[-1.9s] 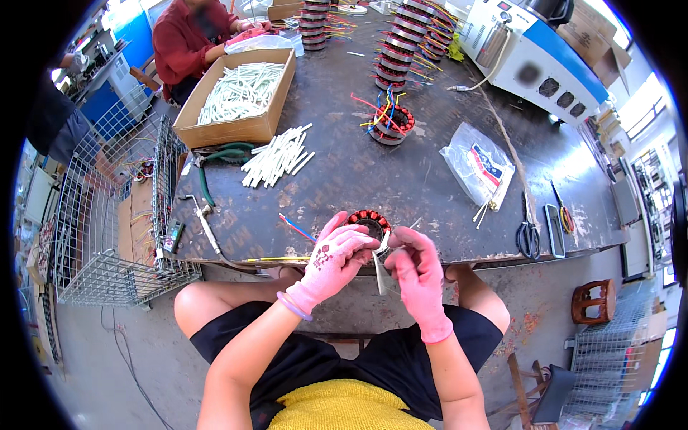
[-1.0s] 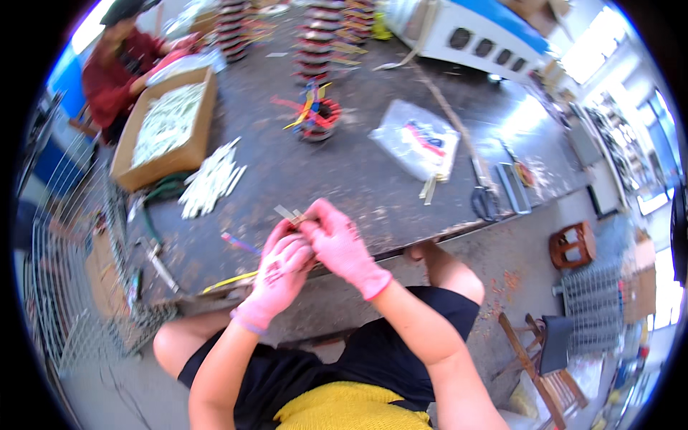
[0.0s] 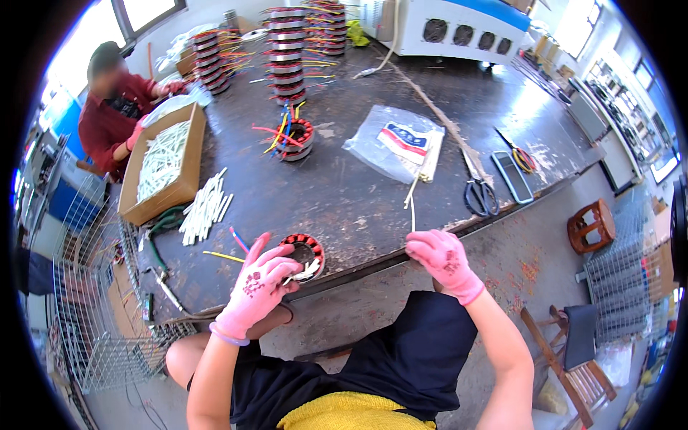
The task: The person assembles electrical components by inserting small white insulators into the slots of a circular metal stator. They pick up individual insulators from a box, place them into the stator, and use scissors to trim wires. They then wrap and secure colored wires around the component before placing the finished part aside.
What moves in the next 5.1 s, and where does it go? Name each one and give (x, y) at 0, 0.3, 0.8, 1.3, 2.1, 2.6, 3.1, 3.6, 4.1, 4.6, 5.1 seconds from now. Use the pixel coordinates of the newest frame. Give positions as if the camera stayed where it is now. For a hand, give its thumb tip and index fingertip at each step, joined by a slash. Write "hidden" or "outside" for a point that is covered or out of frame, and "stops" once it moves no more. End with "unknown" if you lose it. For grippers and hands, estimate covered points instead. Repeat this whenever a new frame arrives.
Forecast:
white cable tie: (413, 215) (393, 255) (354, 356) (359, 381) (352, 328) (349, 297) (342, 292) (322, 276) stops
left hand: (294, 286)/(296, 272) (308, 291)/(300, 271) (341, 357)/(333, 322) (344, 361)/(340, 346) (337, 345)/(333, 328) (312, 294)/(296, 263) (309, 288)/(300, 269) (313, 288)/(304, 265) (313, 286)/(314, 259) stops
right hand: (413, 253)/(413, 247) (409, 275)/(406, 269) (349, 343)/(344, 342) (345, 366)/(338, 361) (348, 337)/(341, 325) (346, 313)/(343, 302) (337, 306)/(333, 294) (332, 293)/(327, 283) (328, 276)/(320, 276) (326, 278)/(321, 282) (326, 279)/(322, 284)

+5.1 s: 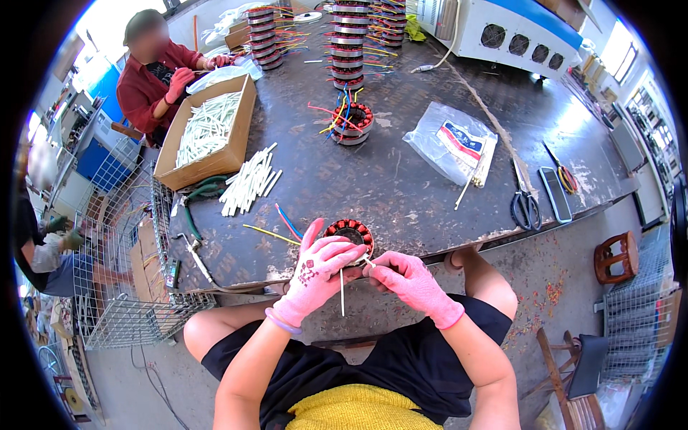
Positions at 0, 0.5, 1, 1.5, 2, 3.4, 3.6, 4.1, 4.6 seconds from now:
black-handled scissors: (523, 201) (523, 201) (523, 201) (523, 201) (523, 201) (416, 301) (384, 305) (368, 297) (366, 296)
white cable tie: (365, 261) (365, 258) (358, 239) (356, 260) (360, 241) (286, 229) stops
left hand: (358, 274)/(365, 248) (359, 274)/(367, 250) (363, 258)/(360, 250) (368, 267)/(363, 238) (364, 269)/(359, 253) (315, 290)/(298, 273) (327, 259)/(319, 248) (292, 259)/(307, 265) (295, 260)/(307, 266)
right hand: (373, 269)/(366, 273) (363, 257)/(366, 269) (372, 247)/(369, 243) (372, 259)/(366, 246) (361, 240)/(363, 244) (420, 313)/(409, 322) (377, 335)/(375, 335) (380, 310)/(366, 324) (367, 305)/(365, 321)

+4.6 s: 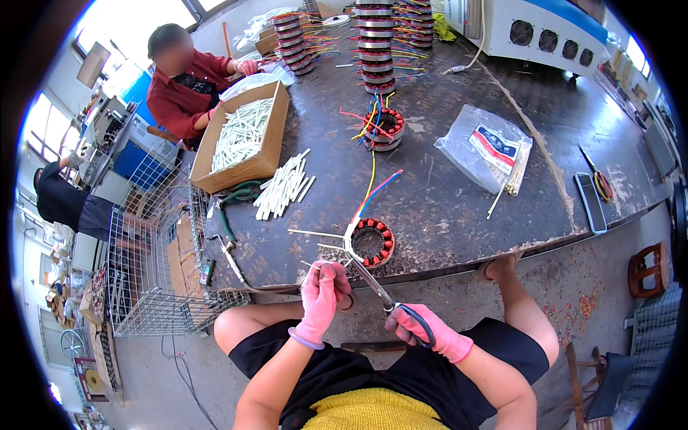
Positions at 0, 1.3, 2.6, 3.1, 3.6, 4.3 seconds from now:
red-wound stator with white sleeved leads: (370, 243) (370, 243) (370, 243) (370, 243) (370, 243) (306, 236)
black-handled scissors: (390, 304) (370, 305) (466, 298) (568, 194) (560, 205) (560, 205)
white cable tie offcuts: (313, 267) (309, 252) (306, 239) (185, 258) hidden hidden
left hand: (325, 265)/(337, 271) (323, 246)/(333, 247) (316, 229)/(330, 231) (192, 248)/(205, 250) (206, 213)/(185, 215) (273, 281)/(271, 271)
right hand: (392, 313)/(390, 329) (373, 305)/(365, 329) (469, 270)/(457, 284) (566, 197)/(579, 192) (431, 232)/(439, 223) (304, 254)/(300, 225)

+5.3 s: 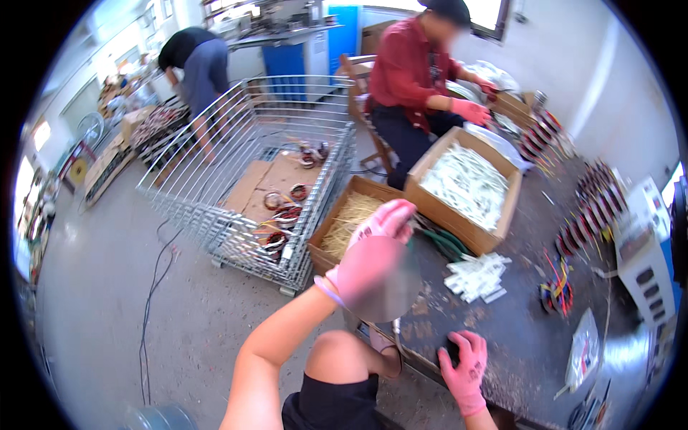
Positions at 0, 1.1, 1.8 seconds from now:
red-wound stator with loose colored wires: (557, 297) (529, 327) (491, 361)
left hand: (401, 232)/(407, 209) (465, 330)/(471, 313) (465, 347)/(469, 331)
right hand: (442, 353)/(452, 337) (540, 326)/(537, 324) (478, 356)/(483, 357)

